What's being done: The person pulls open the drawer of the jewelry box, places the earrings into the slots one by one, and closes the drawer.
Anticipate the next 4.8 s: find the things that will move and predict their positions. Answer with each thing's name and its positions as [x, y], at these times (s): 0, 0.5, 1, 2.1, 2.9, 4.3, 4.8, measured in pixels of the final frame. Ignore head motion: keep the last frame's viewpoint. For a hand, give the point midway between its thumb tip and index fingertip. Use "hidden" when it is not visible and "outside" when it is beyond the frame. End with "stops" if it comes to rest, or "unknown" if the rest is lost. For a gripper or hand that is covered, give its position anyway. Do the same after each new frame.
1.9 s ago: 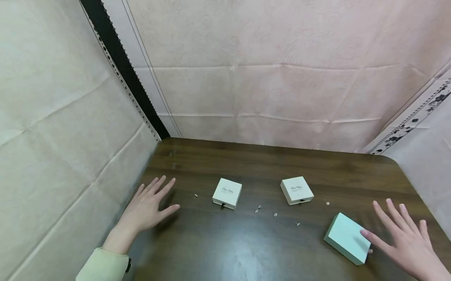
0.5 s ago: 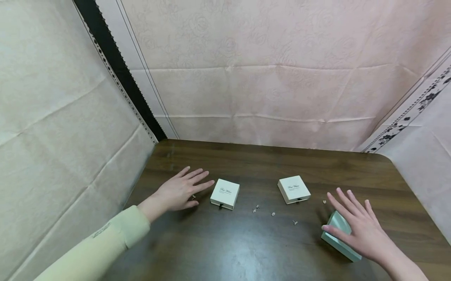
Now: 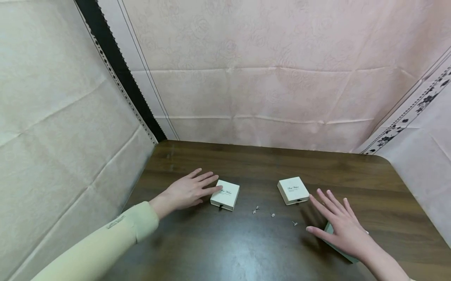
small white drawer jewelry box: [225, 195] [225, 195] [225, 195] [225, 195] [233, 192] [237, 190] [238, 190]
left hand: [210, 195] [214, 197] [216, 197] [218, 198] [227, 198] [237, 199] [238, 198]
right hand: [306, 212] [294, 213] [287, 213] [271, 211] [264, 206] stops

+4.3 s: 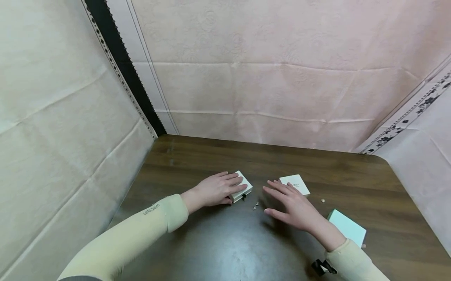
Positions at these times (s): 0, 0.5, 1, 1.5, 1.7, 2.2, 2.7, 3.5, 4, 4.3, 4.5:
small white drawer jewelry box: [238, 187] [238, 186] [238, 186] [235, 181] [231, 180] [226, 176] [222, 171] [220, 167] stops
left hand: [238, 195] [239, 194] [239, 195] [238, 189] [236, 186] [231, 181] [228, 175] [226, 170] stops
right hand: [263, 199] [263, 202] [265, 204] [264, 204] [263, 204] [259, 204] [255, 201] [252, 197] [247, 183] [239, 170] [235, 166]

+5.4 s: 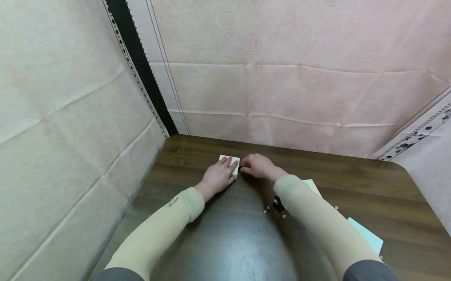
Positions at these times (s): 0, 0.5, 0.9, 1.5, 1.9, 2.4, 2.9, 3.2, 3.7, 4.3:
right hand: [240, 169] [239, 169] [240, 169] [245, 169] [247, 170] [252, 170] [257, 171] stops

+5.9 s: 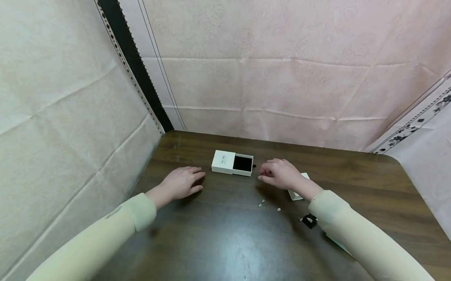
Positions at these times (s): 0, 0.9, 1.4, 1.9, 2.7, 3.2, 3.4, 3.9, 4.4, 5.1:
small stud earring: [200, 189] [200, 189] [208, 190] [237, 191] [250, 193] [249, 191] [249, 191] [249, 191] [249, 191] hidden
left hand: [202, 180] [196, 189] [205, 190] [234, 189] [247, 189] [241, 184] [234, 175] [221, 164] stops
right hand: [259, 178] [262, 182] [263, 183] [265, 184] [269, 184] [269, 185] [267, 187] [258, 192] [251, 195] [246, 190]

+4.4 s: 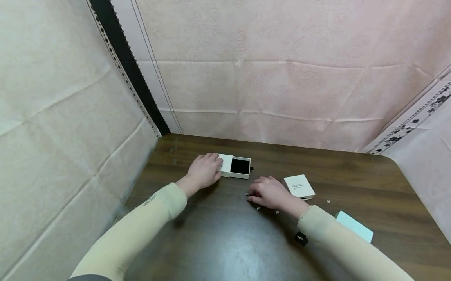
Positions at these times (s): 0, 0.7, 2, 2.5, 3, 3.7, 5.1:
small stud earring: [247, 194] hidden hidden hidden hidden hidden [236, 165]
right hand: [249, 198] [244, 193] [245, 192] [248, 193] [250, 192] [247, 177] [236, 164]

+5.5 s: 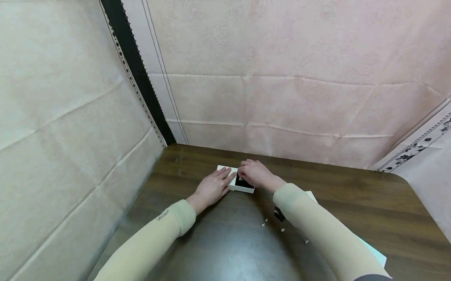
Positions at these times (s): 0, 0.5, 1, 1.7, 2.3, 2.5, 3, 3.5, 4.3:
right hand: [241, 177] [242, 176] [242, 178] [243, 176] [242, 177] [244, 176] [255, 178] [263, 191] [267, 216]

